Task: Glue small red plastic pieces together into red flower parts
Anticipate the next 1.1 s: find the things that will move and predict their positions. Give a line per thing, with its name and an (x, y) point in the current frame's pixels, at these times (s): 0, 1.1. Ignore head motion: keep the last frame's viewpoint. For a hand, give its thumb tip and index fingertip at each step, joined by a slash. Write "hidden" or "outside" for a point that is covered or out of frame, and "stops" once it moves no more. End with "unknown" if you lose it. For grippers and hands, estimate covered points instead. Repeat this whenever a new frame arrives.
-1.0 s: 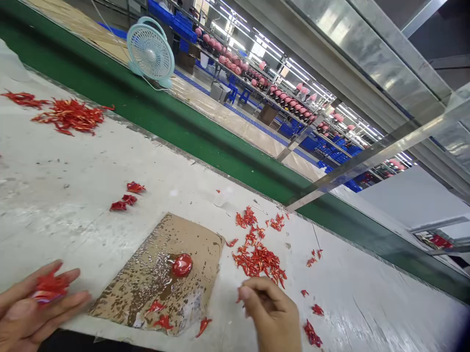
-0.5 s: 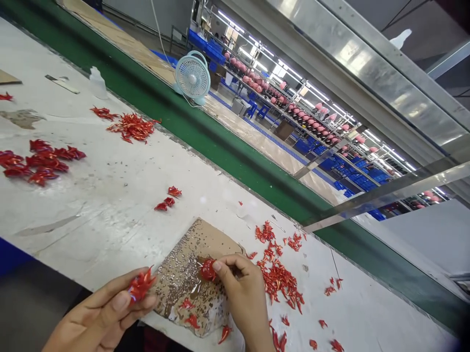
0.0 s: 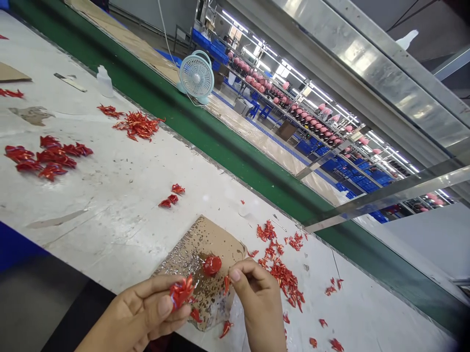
small red plastic petal: (227, 284) (228, 312)
right hand: (230, 269)/(229, 277) (227, 327)/(224, 326)

